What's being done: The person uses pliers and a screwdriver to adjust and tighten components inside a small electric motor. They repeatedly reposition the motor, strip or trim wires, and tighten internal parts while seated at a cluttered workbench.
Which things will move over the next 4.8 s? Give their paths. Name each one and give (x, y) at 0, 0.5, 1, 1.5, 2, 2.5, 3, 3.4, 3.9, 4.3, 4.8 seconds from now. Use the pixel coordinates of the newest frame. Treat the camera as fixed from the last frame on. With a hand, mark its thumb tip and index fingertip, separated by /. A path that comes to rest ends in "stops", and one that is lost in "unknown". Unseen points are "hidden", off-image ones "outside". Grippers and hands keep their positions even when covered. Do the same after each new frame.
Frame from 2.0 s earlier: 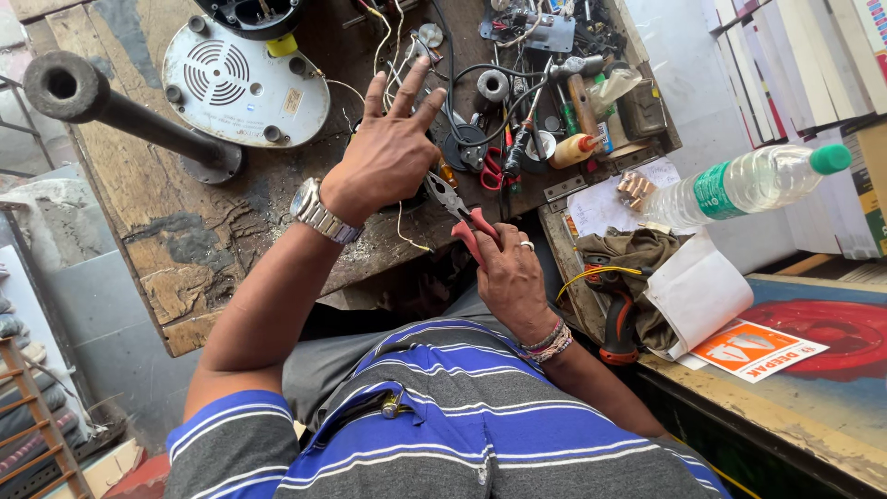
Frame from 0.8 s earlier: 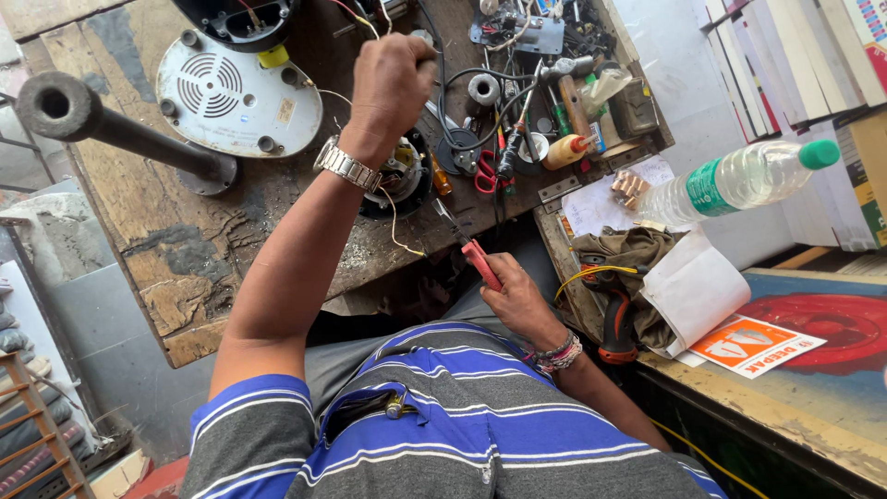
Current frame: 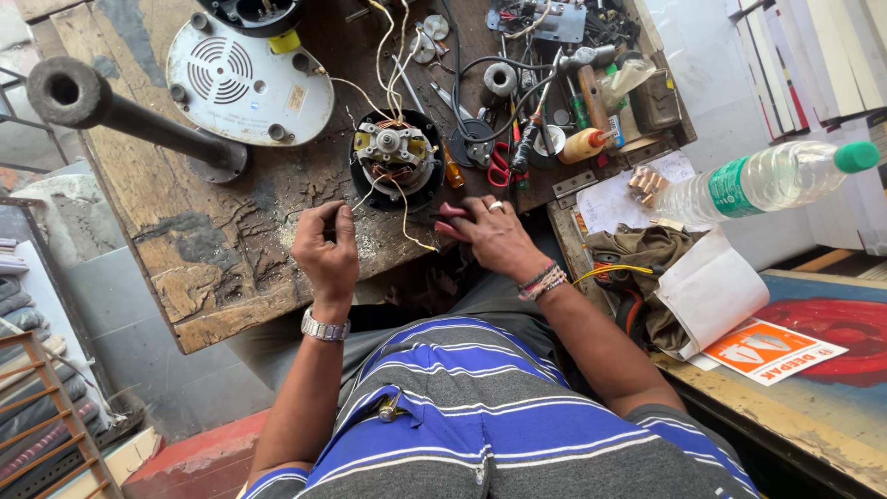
small dark carbon brush: hidden hidden hidden (412, 197) (395, 190) (279, 193) (275, 187) (272, 183) stops
small silver brush holder: hidden hidden hidden (327, 213) (327, 213) (327, 213) (327, 213) (335, 206) (279, 189) stops
left hand: (346, 206)/(343, 206) (404, 181)/(369, 139) (401, 170)/(380, 131) (417, 190)/(419, 172) (415, 198)/(411, 179) (290, 195)/(281, 192) (322, 186)/(318, 193) (328, 199)/(331, 205) (289, 181)/(276, 183) (311, 181)/(310, 179) (407, 228)/(389, 215)
right hand: (474, 235)/(452, 214) (434, 159)/(433, 128) (493, 150)/(490, 150) (433, 208)/(428, 202) (448, 214)/(453, 171) (450, 304)/(444, 289) (439, 309)/(433, 298) (442, 308)/(436, 295) (442, 305)/(436, 293) (443, 306)/(439, 293) (442, 293)/(438, 283)

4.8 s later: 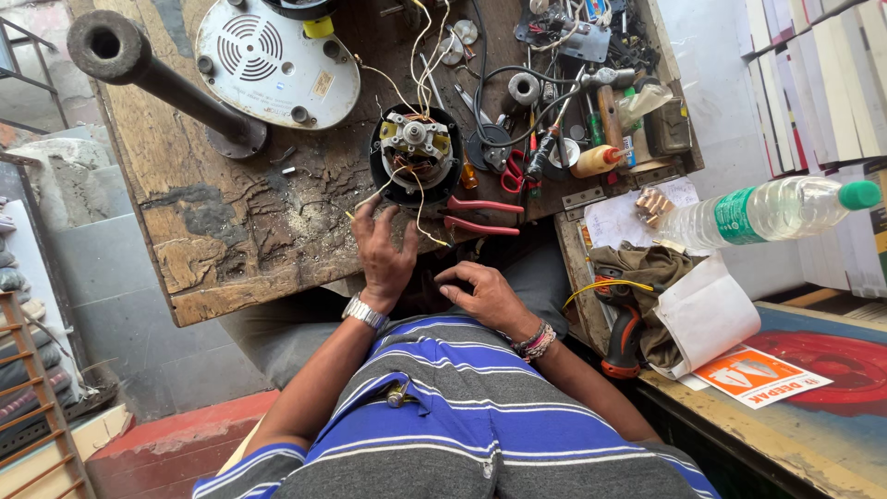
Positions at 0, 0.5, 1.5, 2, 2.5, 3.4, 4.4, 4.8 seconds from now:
small electric motor with wires: (416, 146) (416, 146) (370, 113) (323, 123) (329, 123) (344, 150) (373, 137) (377, 134)
black plastic motor housing cup: (416, 154) (416, 154) (423, 150) (419, 143) (413, 142) (439, 82) (445, 62) (445, 62)
left hand: (414, 224)/(397, 209) (434, 203)/(365, 162) (400, 133)/(317, 89) (311, 121)/(274, 96) (315, 116)/(290, 111) (324, 142)/(333, 139) (360, 163)/(320, 154) (386, 162)/(381, 114)
right hand: (443, 292)/(439, 281) (480, 252)/(479, 234) (445, 196)/(448, 181) (433, 201)/(453, 161) (426, 173)/(428, 145) (466, 141)/(464, 118) (470, 239)/(467, 215) (443, 230)/(446, 211)

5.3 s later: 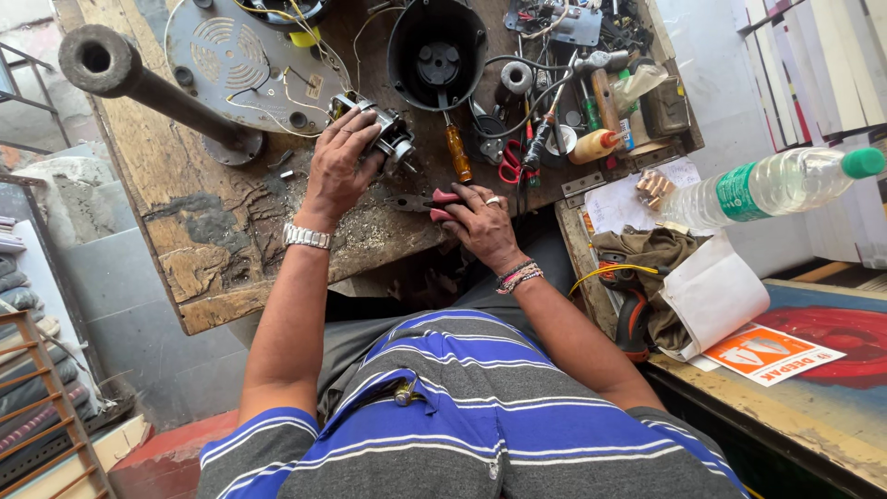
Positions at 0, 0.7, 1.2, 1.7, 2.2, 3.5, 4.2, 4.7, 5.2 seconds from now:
red-handled pliers: (441, 205) (441, 205) (441, 205) (441, 205) (441, 205) (441, 205) (458, 213) (445, 184) (435, 172)
left hand: (379, 159)/(379, 124) (379, 164)/(376, 128) (386, 161)/(377, 129) (408, 150)/(380, 114) (413, 143)/(389, 105) (408, 153)/(383, 117) stops
right hand: (445, 226)/(448, 208) (443, 224)/(445, 207) (444, 224)/(446, 207) (441, 224)/(442, 204) (462, 192)/(461, 181) (449, 234)/(448, 212) (486, 235)/(493, 236) (473, 196)/(448, 203) (446, 219)/(455, 194)

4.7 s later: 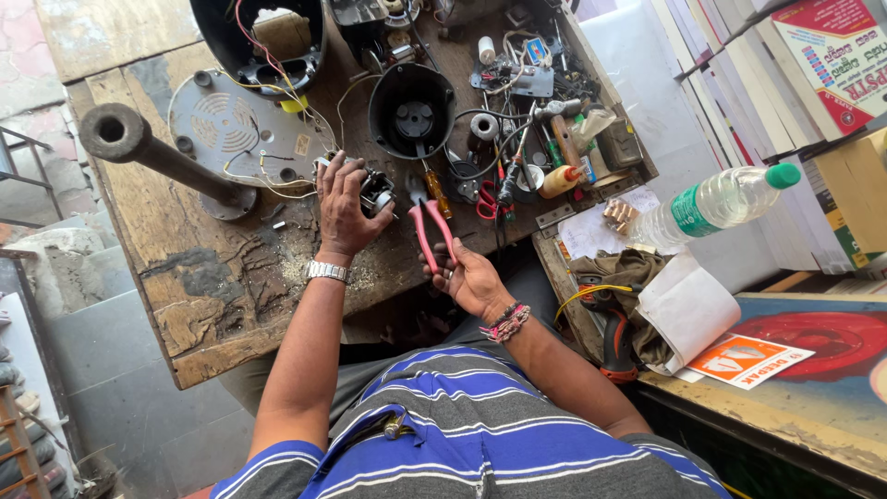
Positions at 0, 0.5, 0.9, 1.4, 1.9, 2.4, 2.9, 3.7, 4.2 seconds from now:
red-handled pliers: (428, 223) (419, 215) (412, 199) stops
left hand: (394, 197)/(370, 164) (395, 198)/(370, 164) (395, 195)/(369, 162) (397, 193)/(371, 161) (398, 192)/(370, 162) (393, 194)/(366, 163) (387, 199)/(364, 174) (384, 221)/(362, 194) (386, 219)/(364, 194)
right hand: (456, 235)/(433, 243) (432, 258)/(440, 233) (423, 252)/(416, 229) (427, 245)/(435, 228) (427, 243)/(433, 236) (429, 247)/(432, 239) (411, 29)/(412, 3) outside outside

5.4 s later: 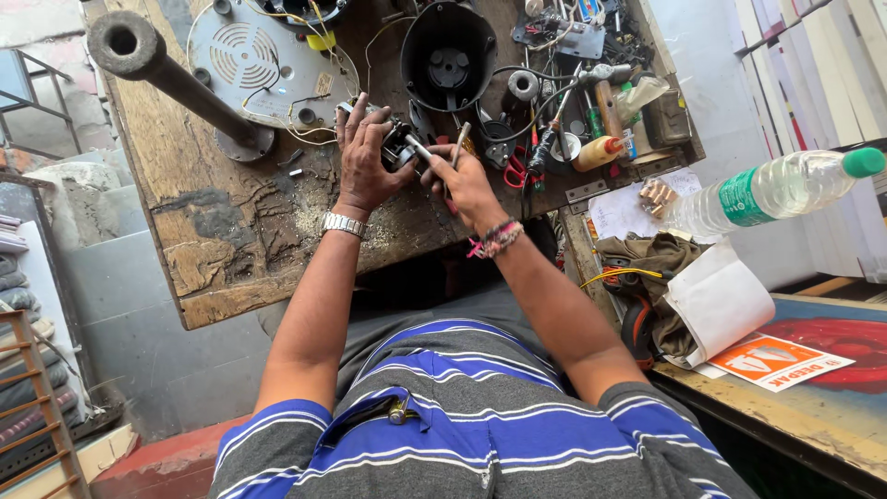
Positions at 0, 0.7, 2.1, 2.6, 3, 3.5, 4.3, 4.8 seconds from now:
left hand: (420, 152)/(397, 115) (428, 155)/(401, 126) (424, 128)/(407, 105) (421, 126)/(405, 112) (410, 124)/(401, 120) (393, 116)/(400, 111) (410, 122)/(401, 120) (410, 119)/(402, 109)
right hand: (423, 145)/(417, 143) (408, 145)/(410, 139) (409, 166)/(419, 139) (420, 173)/(451, 129) (427, 155)/(421, 145) (429, 153)/(424, 152) (417, 157)/(415, 152) (428, 162)/(429, 147)

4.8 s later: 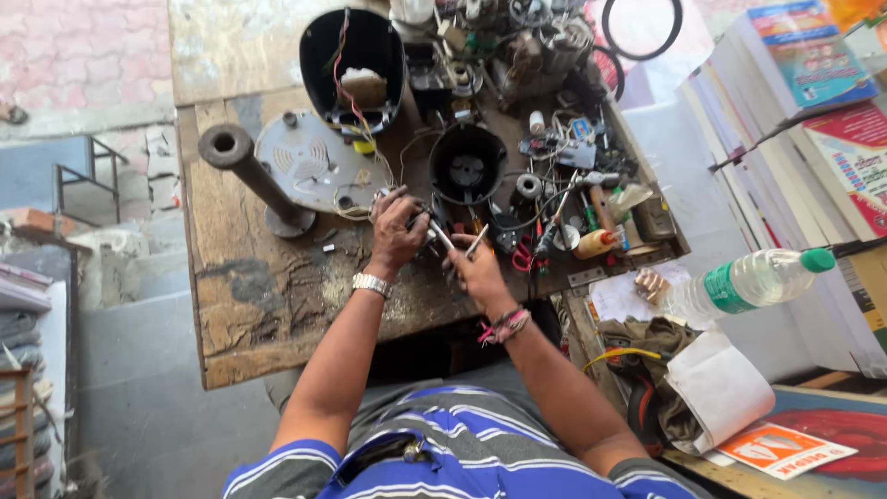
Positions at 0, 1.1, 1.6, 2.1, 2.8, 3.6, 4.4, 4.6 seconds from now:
right hand: (444, 244)/(445, 232) (440, 248)/(443, 240) (449, 237)/(441, 235) (451, 251)/(432, 232) (454, 268)/(444, 227) (443, 245)/(439, 230) (443, 254)/(456, 222) (451, 249)/(446, 231)

